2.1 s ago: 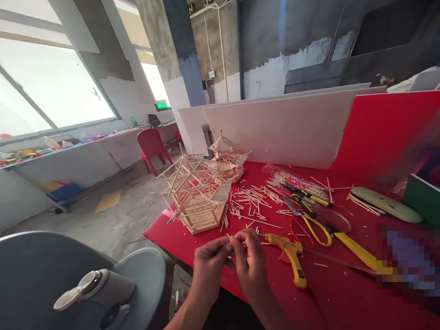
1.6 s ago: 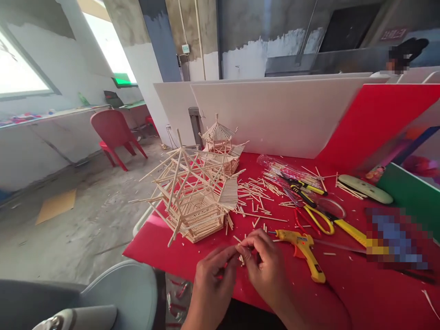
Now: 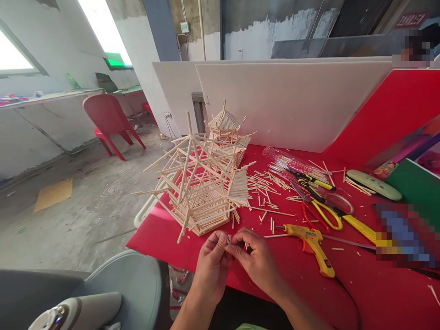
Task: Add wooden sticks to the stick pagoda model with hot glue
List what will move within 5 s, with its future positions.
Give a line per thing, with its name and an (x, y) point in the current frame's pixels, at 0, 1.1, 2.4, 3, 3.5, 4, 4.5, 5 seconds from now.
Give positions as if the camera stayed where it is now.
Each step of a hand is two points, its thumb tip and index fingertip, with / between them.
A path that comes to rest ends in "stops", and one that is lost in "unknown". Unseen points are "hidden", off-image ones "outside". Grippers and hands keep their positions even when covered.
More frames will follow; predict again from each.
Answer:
short wooden stick: (229, 241) (228, 236) (233, 235) (239, 229) (248, 223) (247, 225) (245, 226) (244, 228)
left hand: (227, 235)/(224, 241) (226, 231)/(224, 236) (233, 238)/(231, 237) (241, 233)/(241, 236) (250, 226)/(248, 234) (247, 224)/(242, 225) (247, 230)/(246, 228) (245, 233)/(247, 232)
right hand: (227, 245)/(231, 249) (235, 238)/(233, 240) (240, 240)/(242, 257) (243, 231)/(238, 238) (253, 226)/(245, 230) (259, 220)/(261, 236) (254, 225)/(245, 223) (253, 232)/(249, 236)

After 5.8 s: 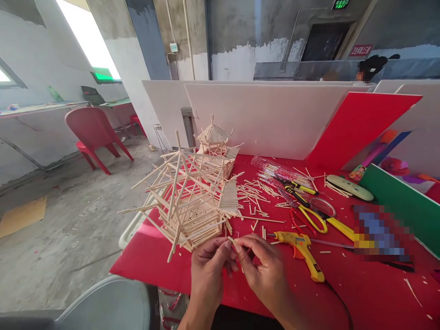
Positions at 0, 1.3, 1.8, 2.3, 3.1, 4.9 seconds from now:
short wooden stick: (231, 239) (237, 242) (236, 242) (237, 247) (228, 224) (222, 223)
left hand: (231, 241)/(232, 245) (234, 241)/(232, 255) (233, 242)/(230, 255) (239, 248)/(238, 263) (231, 230)/(227, 228) (226, 227)/(221, 236)
right hand: (239, 249)/(235, 247) (245, 242)/(236, 236) (241, 247)/(234, 237) (242, 246)/(242, 259) unknown

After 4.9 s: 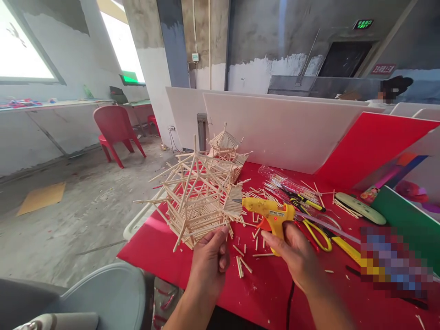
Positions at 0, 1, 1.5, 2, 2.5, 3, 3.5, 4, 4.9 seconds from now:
yellow hot glue gun: hidden (262, 207) (257, 210) (253, 208) (251, 208) (250, 207) (251, 209) (256, 210) (259, 212)
left hand: (229, 227)/(223, 235) (230, 224)/(223, 235) (229, 225)/(225, 234) (229, 223)/(226, 233) (229, 222)/(225, 234) (229, 223)/(225, 233) (228, 224)/(225, 234) (229, 226)/(227, 233) (229, 223)/(231, 226)

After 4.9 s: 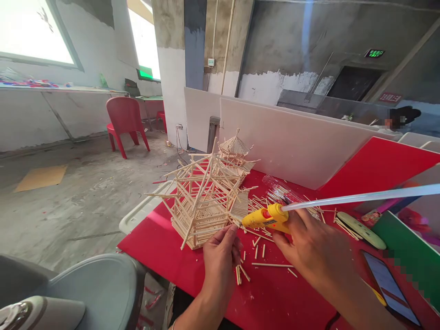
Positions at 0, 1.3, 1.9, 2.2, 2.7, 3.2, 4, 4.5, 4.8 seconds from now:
yellow hot glue gun: (272, 218) (284, 223) (281, 219) (281, 216) (278, 209) stops
left hand: (238, 226)/(238, 229) (236, 223)/(230, 232) (234, 223)/(230, 231) (234, 223)/(231, 230) (233, 222)/(230, 233) (231, 223)/(230, 233) (234, 223)/(232, 229) stops
right hand: (280, 224)/(282, 216) (286, 230)/(290, 225) (278, 225)/(285, 221) (277, 224)/(284, 217) (275, 217)/(278, 211) stops

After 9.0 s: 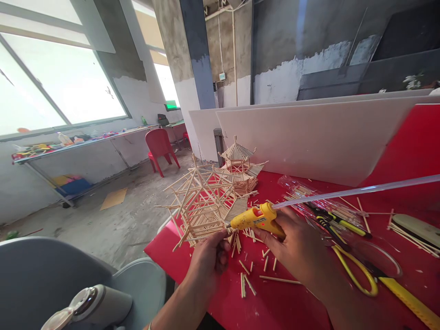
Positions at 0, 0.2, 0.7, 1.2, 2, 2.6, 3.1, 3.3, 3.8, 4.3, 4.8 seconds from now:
yellow hot glue gun: (261, 218) (261, 218) (261, 219) (262, 218) (263, 219) (262, 217) (262, 217) (262, 217) (263, 216) (318, 281) (311, 279)
left hand: (227, 231)/(226, 236) (227, 231)/(226, 236) (226, 230)/(227, 236) (225, 231)/(227, 236) (231, 238)/(224, 250) (226, 235)/(226, 231) (225, 235)/(228, 230) (225, 235)/(229, 230) (227, 233)/(228, 229) (237, 278)/(241, 282) (247, 284)/(244, 284)
right hand: (258, 228)/(263, 219) (258, 228)/(263, 218) (259, 227)/(263, 217) (258, 227)/(264, 217) (259, 227)/(265, 216) (259, 226)/(265, 217) (259, 224)/(264, 217) (259, 225)/(265, 219) (259, 225)/(266, 218) (312, 291)/(328, 299) (293, 289)/(298, 288)

